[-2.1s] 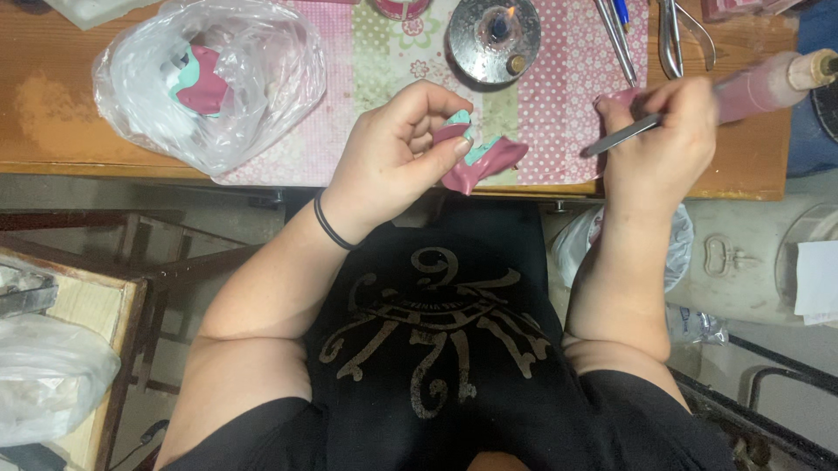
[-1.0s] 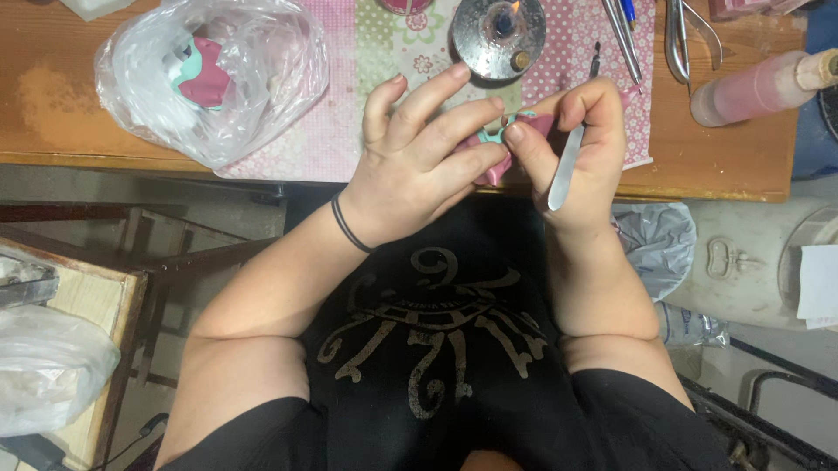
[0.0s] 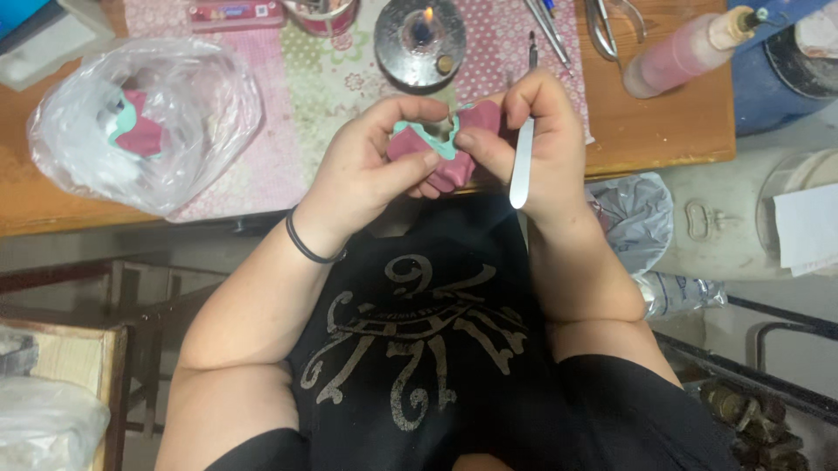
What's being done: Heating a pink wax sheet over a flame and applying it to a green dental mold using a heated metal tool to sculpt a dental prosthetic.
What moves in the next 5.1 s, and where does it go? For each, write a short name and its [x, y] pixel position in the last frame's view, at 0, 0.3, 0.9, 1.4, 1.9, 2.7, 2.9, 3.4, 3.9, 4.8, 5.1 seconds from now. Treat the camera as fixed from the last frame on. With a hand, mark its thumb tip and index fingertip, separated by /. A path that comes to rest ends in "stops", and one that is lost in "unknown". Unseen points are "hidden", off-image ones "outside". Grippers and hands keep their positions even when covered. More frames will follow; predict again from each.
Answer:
green dental mold with pink wax: [439, 144] [450, 138] [399, 111] [382, 102] [386, 115] [392, 134] [392, 137] [394, 147] [389, 170] stops
metal scalpel: [526, 131] [603, 172] [582, 164] [519, 178] [668, 127] [546, 167] [512, 182] [509, 190] [502, 194] [500, 192] [497, 189]
torch bottle with pink liquid: [683, 54] [683, 54] [541, 126] [459, 162] [642, 72] [646, 64] stops
left hand: [440, 155]/[445, 115] [445, 162]/[450, 98] [399, 135]/[384, 67] [386, 130]/[364, 56] [386, 152]/[367, 88] [398, 168]/[390, 91] [393, 169]/[390, 94] [399, 172]/[398, 102] [402, 177]/[413, 139] [395, 170]/[405, 143] [391, 168]/[397, 148]
right hand: [458, 134]/[517, 124] [594, 121]/[600, 124] [521, 159]/[591, 135] [450, 199]/[509, 174] [616, 102]/[684, 101] [526, 163]/[513, 127] [459, 174]/[464, 159] [457, 186]/[486, 177] [447, 199]/[472, 189] [450, 199]/[476, 187] [451, 194]/[477, 185]

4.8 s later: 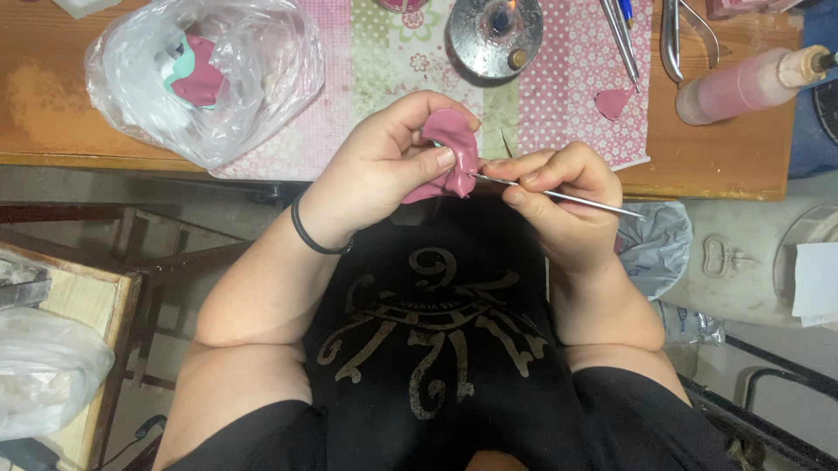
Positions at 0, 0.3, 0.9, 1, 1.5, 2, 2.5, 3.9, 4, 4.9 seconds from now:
green dental mold with pink wax: [448, 157] [447, 154] [446, 159] [446, 158] [456, 162] [457, 142] [452, 138] [463, 112] [467, 119] [473, 141]
metal scalpel: [560, 195] [558, 192] [563, 192] [564, 195] [578, 204] [784, 193] [700, 174] [598, 205] [674, 181] [580, 174]
torch bottle with pink liquid: [744, 86] [744, 86] [744, 86] [744, 86] [744, 86] [744, 86] [696, 118] [552, 167] [642, 132] [755, 87]
left hand: [457, 156]/[473, 130] [456, 153]/[464, 134] [458, 158]/[467, 141] [458, 158]/[466, 141] [465, 168]/[477, 138] [461, 139]/[477, 129] [448, 127]/[458, 126] [444, 125]/[464, 47] [468, 125]/[487, 92] [471, 134]/[493, 122]
right hand: [506, 194]/[536, 186] [508, 190]/[536, 184] [520, 195]/[543, 186] [520, 197]/[543, 190] [534, 206]/[560, 198] [824, 144]/[837, 127] [665, 133]/[730, 151] [532, 194]/[593, 189] [613, 152]/[683, 166] [546, 152]/[562, 141]

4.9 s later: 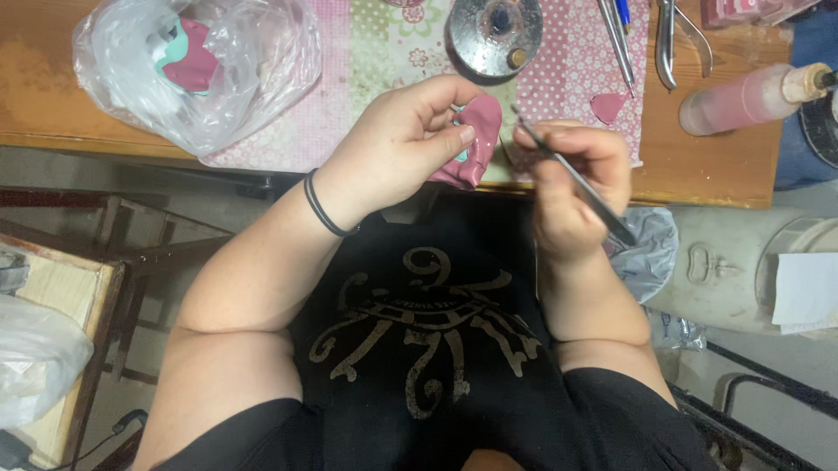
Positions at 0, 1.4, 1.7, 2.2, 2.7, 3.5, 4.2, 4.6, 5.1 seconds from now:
green dental mold with pink wax: [471, 141] [464, 134] [463, 130] [458, 124] [458, 121] [467, 165] [464, 185] [459, 195] [474, 171]
metal scalpel: [576, 178] [530, 192] [529, 192] [532, 193] [568, 184] [537, 164] [628, 147] [504, 165] [538, 125]
long tapered pink wax strip: hidden hidden hidden hidden hidden [489, 139] [587, 115] [592, 124] [592, 124]
left hand: [470, 134]/[492, 124] [467, 123]/[478, 107] [462, 120]/[473, 102] [455, 112]/[461, 92] [458, 110]/[466, 93] [473, 154]/[482, 144] [476, 176]/[483, 158] [470, 179]/[470, 133] [493, 172]/[496, 160]
right hand: [543, 155]/[559, 145] [496, 161]/[519, 178] [495, 162]/[518, 179] [503, 167]/[523, 178] [531, 158]/[551, 162] [490, 147]/[501, 157] [602, 123]/[614, 137] [476, 157]/[493, 171] [503, 119]/[553, 161]

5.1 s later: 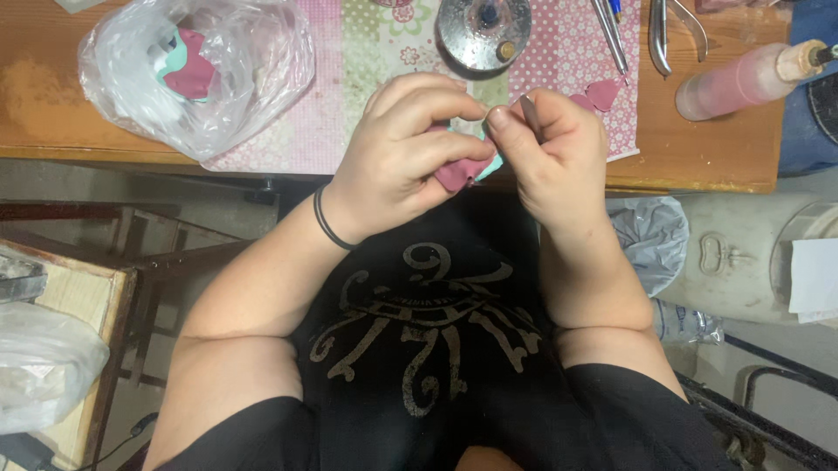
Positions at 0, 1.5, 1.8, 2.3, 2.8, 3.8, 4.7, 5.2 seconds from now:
green dental mold with pink wax: [466, 164] [455, 138] [454, 142] [464, 141] [483, 150] [452, 84] [464, 65] [450, 62]
metal scalpel: [529, 115] [556, 201] [563, 202] [583, 195] [564, 155] [766, 146] [560, 179] [703, 149]
torch bottle with pink liquid: [744, 81] [744, 81] [744, 81] [744, 81] [744, 81] [744, 81] [519, 138] [701, 90]
left hand: [483, 162]/[487, 151] [464, 151]/[470, 131] [467, 159]/[470, 137] [468, 158]/[473, 138] [493, 157]/[486, 145] [471, 109]/[461, 21] [472, 92]/outside [467, 87]/[450, 0]
right hand: [495, 111]/[546, 151] [503, 179]/[531, 182] [507, 181]/[537, 186] [507, 202]/[537, 186] [500, 138]/[547, 129] [745, 90]/[803, 119] [497, 166]/[566, 158] [671, 108]/[731, 128]

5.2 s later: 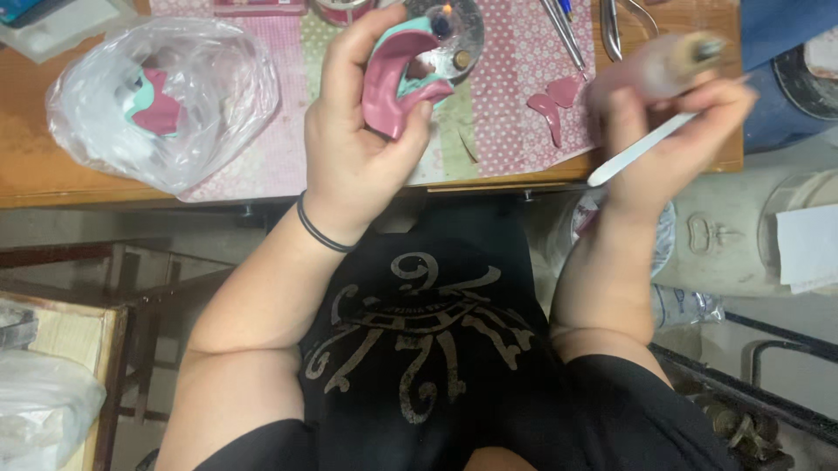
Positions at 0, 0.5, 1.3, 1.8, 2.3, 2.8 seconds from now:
green dental mold with pink wax: [401, 76] [404, 97] [404, 115] [416, 128] [398, 118] [394, 114]
metal scalpel: [661, 133] [714, 191] [491, 189] stops
torch bottle with pink liquid: [648, 79] [675, 61] stops
left hand: [422, 98]/[391, 18] [439, 116]/[400, 45] [424, 122]/[401, 62] [418, 132]/[412, 85] [427, 128]/[393, 75] [434, 125]/[390, 77]
right hand: [626, 98]/[684, 111] [760, 168]/[776, 105] [446, 153]/[472, 164] [442, 150]/[464, 167] [450, 158]/[474, 170] [457, 162]/[473, 175]

